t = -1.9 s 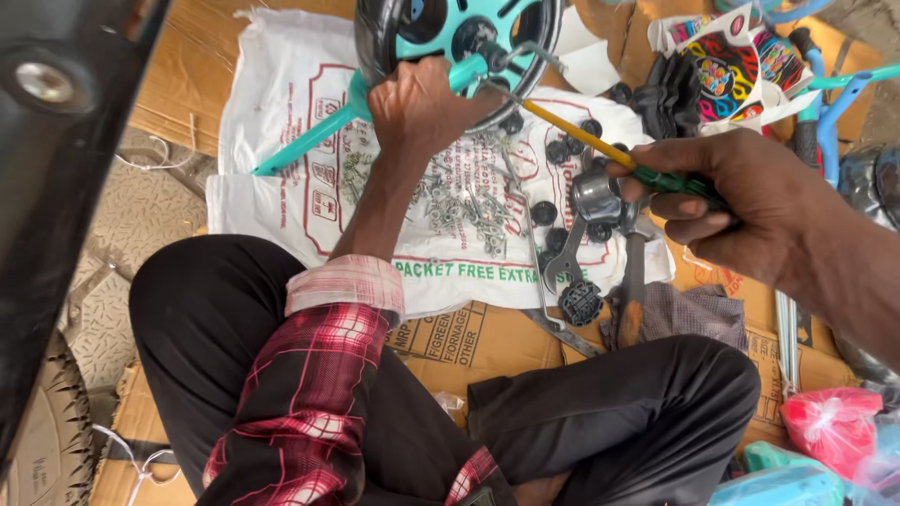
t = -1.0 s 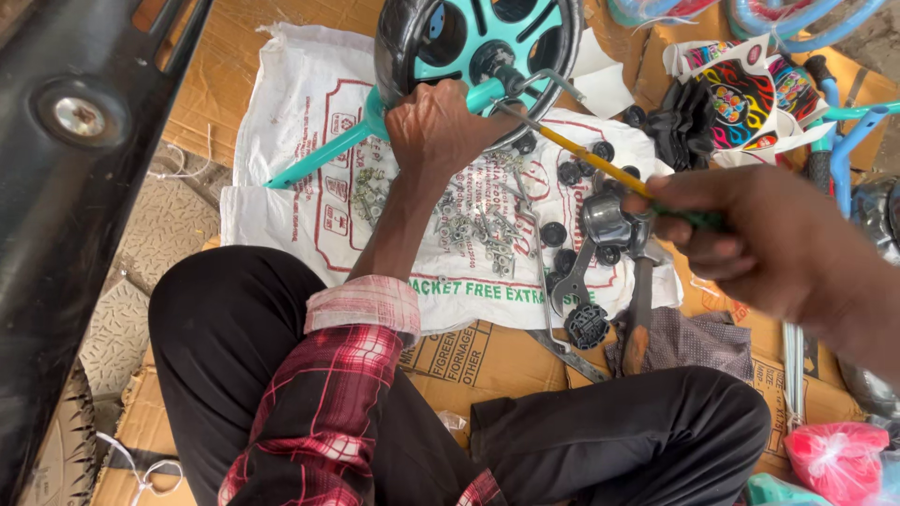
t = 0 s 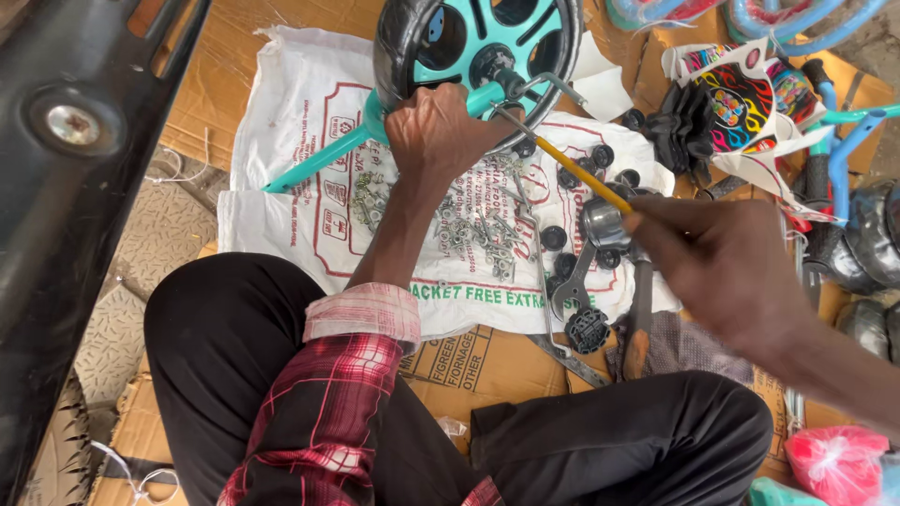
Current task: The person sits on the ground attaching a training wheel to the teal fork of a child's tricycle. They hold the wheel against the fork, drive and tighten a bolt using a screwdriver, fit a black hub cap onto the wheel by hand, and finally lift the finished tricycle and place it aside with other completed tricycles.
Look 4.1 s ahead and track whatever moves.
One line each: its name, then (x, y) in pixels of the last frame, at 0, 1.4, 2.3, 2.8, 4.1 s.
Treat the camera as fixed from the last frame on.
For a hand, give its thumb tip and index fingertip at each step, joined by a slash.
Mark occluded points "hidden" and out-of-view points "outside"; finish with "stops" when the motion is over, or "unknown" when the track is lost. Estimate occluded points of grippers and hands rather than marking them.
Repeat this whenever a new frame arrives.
yellow screwdriver with green handle: (605, 191) (631, 178) (621, 188) (626, 168) (606, 188)
right hand: (643, 225)/(641, 211) (672, 175)/(659, 190) (665, 192)/(651, 210) (688, 210)/(661, 163) (635, 231)/(625, 201)

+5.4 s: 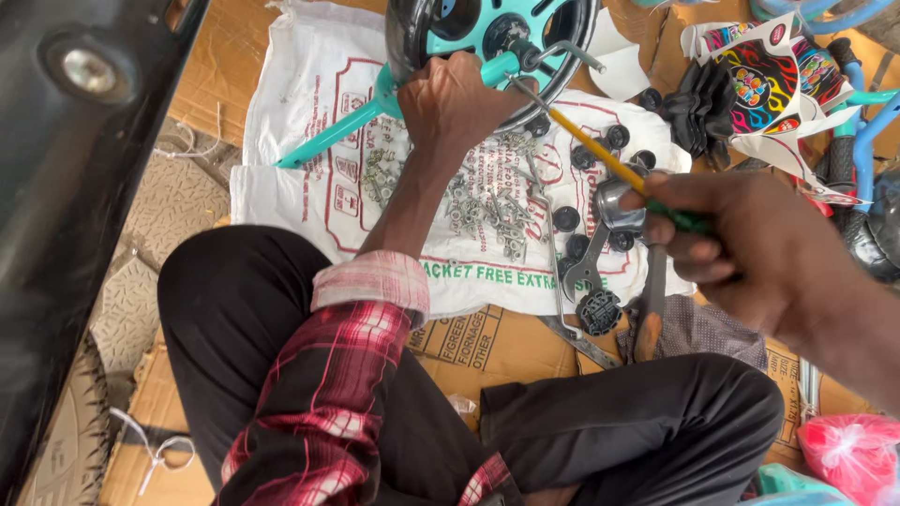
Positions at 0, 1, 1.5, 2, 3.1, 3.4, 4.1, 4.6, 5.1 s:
black and teal wheel with teal fork: (482, 51) (487, 40) (484, 26) (467, 32) (527, 20) (529, 22) (535, 20) (542, 15) (572, 10)
yellow screwdriver with green handle: (622, 170) (623, 176) (613, 187) (513, 275) stops
hammer with dark handle: (655, 270) (655, 270) (655, 270) (655, 270) (657, 303) (683, 241) (661, 11) outside (864, 3)
left hand: (538, 74)/(482, 73) (529, 85)/(482, 85) (517, 76)/(476, 80) (485, 93)/(457, 88) (533, 7)/(530, 81) (560, 53)/(539, 78) (582, 64)/(535, 76) (584, 67)/(547, 72) (604, 65)/(562, 64)
right hand: (668, 187)/(641, 205) (658, 181)/(625, 202) (626, 232)/(629, 211) (536, 312)/(548, 292) (683, 298)/(640, 289) (675, 260)/(648, 236) (634, 88)/(677, 8) outside (753, 100)/(848, 20)

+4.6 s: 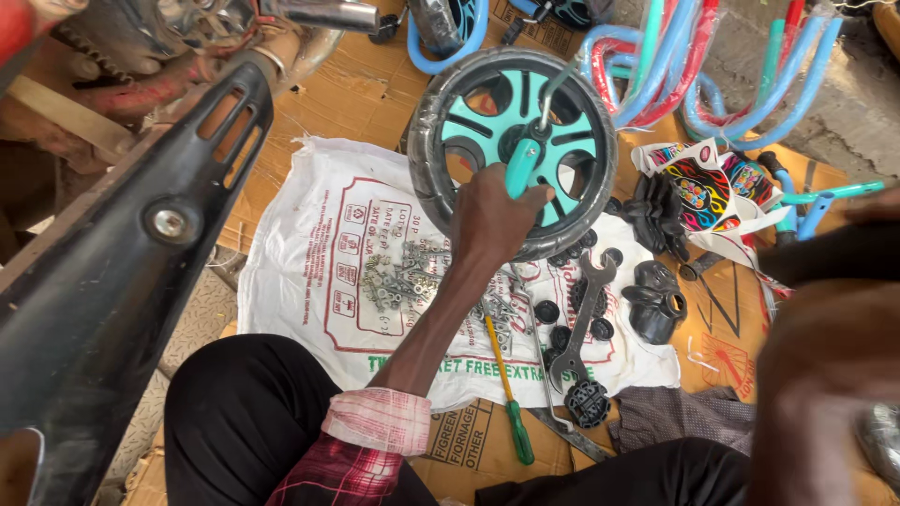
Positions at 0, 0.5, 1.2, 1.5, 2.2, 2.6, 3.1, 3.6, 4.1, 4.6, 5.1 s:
black and teal wheel with teal fork: (510, 155) (533, 152) (520, 153) (513, 143) (481, 164) (480, 163) (484, 170) (487, 171) (486, 174) (485, 181) (481, 175)
yellow screwdriver with green handle: (502, 370) (502, 370) (502, 370) (502, 370) (502, 370) (495, 371) (580, 327) (584, 298) (583, 283) (596, 270) (610, 259)
hammer with dark handle: (844, 256) (710, 174) (819, 249) (680, 205) (570, 343) (572, 357) stops
left hand: (547, 191)/(519, 195) (563, 190)/(530, 189) (551, 195)/(518, 202) (542, 184)/(510, 182) (471, 205)/(462, 199) (499, 211)/(469, 192) (510, 215)/(476, 194) (521, 210)/(482, 201) (515, 209)/(479, 201) (529, 218)/(478, 204) (531, 207)/(479, 199)
right hand: (792, 214)/outside (670, 224)/(725, 169) (740, 209)/(841, 143) (653, 241)/(703, 197) (549, 353)/(572, 342) (486, 404)/(500, 371) (585, 392)/(598, 341) (607, 342)/(610, 298) (634, 336)/(613, 287) (643, 316)/(634, 268) (645, 284)/(642, 263)

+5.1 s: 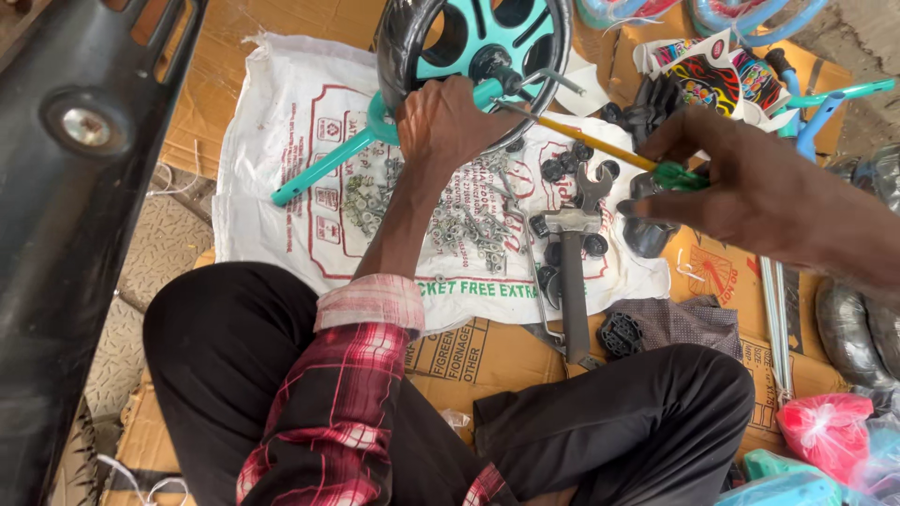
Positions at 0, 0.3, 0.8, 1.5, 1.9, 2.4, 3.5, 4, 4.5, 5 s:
yellow screwdriver with green handle: (626, 156) (608, 156) (627, 151) (599, 161) (618, 146) (615, 162) (627, 154) (617, 171) (616, 151) (628, 164)
right hand: (652, 188)/(649, 166) (679, 203)/(658, 155) (652, 190)/(653, 179) (651, 199)/(640, 184) (657, 203)/(647, 186) (649, 196)/(639, 180) (658, 191)/(651, 172) (644, 193)/(636, 174) (646, 174)/(639, 155) (659, 185)/(652, 163)

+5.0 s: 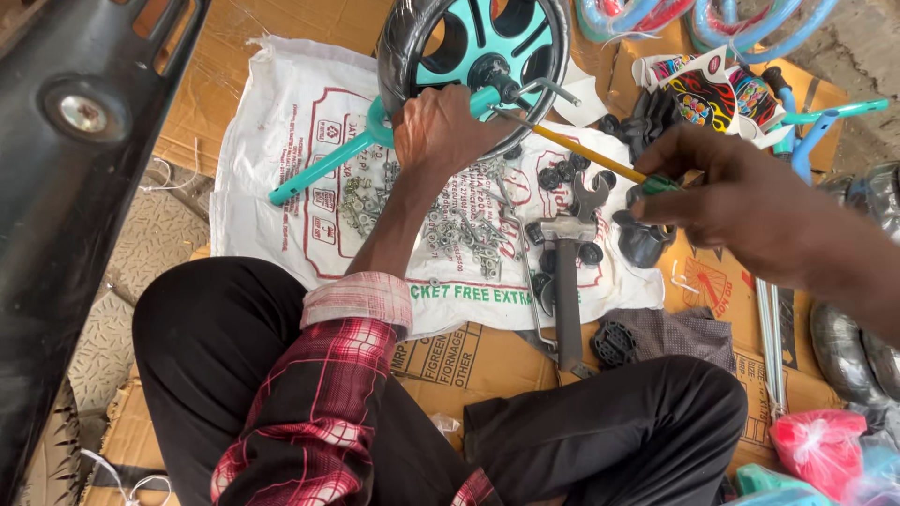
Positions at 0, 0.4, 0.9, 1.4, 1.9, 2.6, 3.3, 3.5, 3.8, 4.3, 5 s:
black and teal wheel with teal fork: (467, 77) (468, 78) (469, 77) (469, 82) (469, 74) (471, 71) (471, 62) stops
yellow screwdriver with green handle: (619, 169) (618, 165) (624, 164) (625, 170) (622, 170) (618, 176) (599, 186) (618, 167) (625, 153) (623, 164) (615, 170)
right hand: (652, 196)/(647, 175) (645, 190)/(642, 169) (639, 198)/(636, 176) (648, 217)/(645, 194) (649, 192)/(646, 167) (656, 184)/(653, 158) (669, 161)/(667, 132) (683, 155)/(682, 124) (663, 159)/(663, 129) (677, 149)/(678, 116) (678, 178)/(680, 146)

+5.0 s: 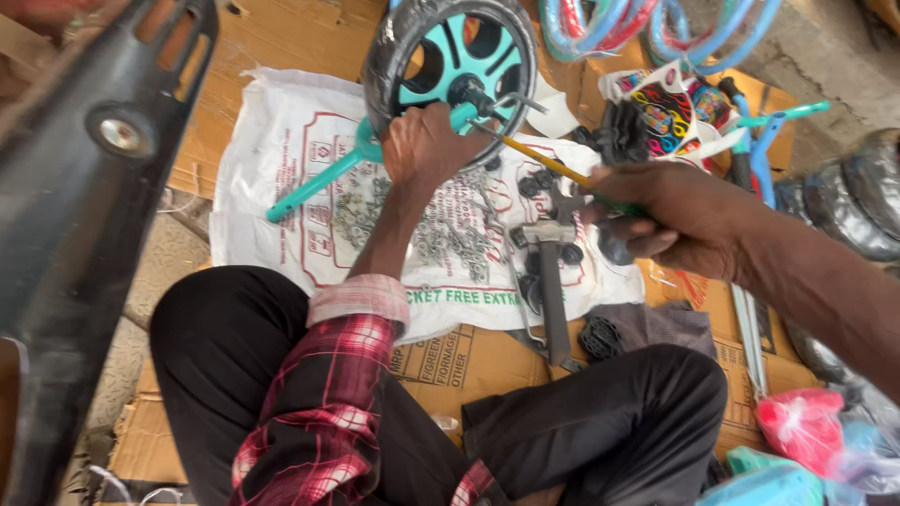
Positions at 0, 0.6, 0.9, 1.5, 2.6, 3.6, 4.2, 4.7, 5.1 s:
black and teal wheel with teal fork: (444, 87) (446, 98) (444, 95) (445, 85) (446, 93) (446, 90) (447, 94) (431, 107) (430, 118)
yellow screwdriver with green handle: (579, 177) (585, 171) (586, 161) (589, 165) (583, 146) (591, 160) (584, 159) (565, 176) (562, 183)
left hand: (492, 127)/(445, 125) (501, 127)/(449, 127) (495, 123)/(443, 127) (495, 128)/(450, 128) (497, 131)/(444, 129) (499, 132)/(449, 132) (503, 131)/(450, 128) (487, 131)/(430, 137) (495, 131)/(432, 136)
right hand: (635, 181)/(634, 153) (613, 197)/(610, 169) (617, 202)/(615, 175) (619, 169)/(617, 140) (616, 193)/(614, 164) (619, 186)/(619, 154) (622, 187)/(625, 163) (584, 210)/(596, 176) (599, 219)/(607, 201)

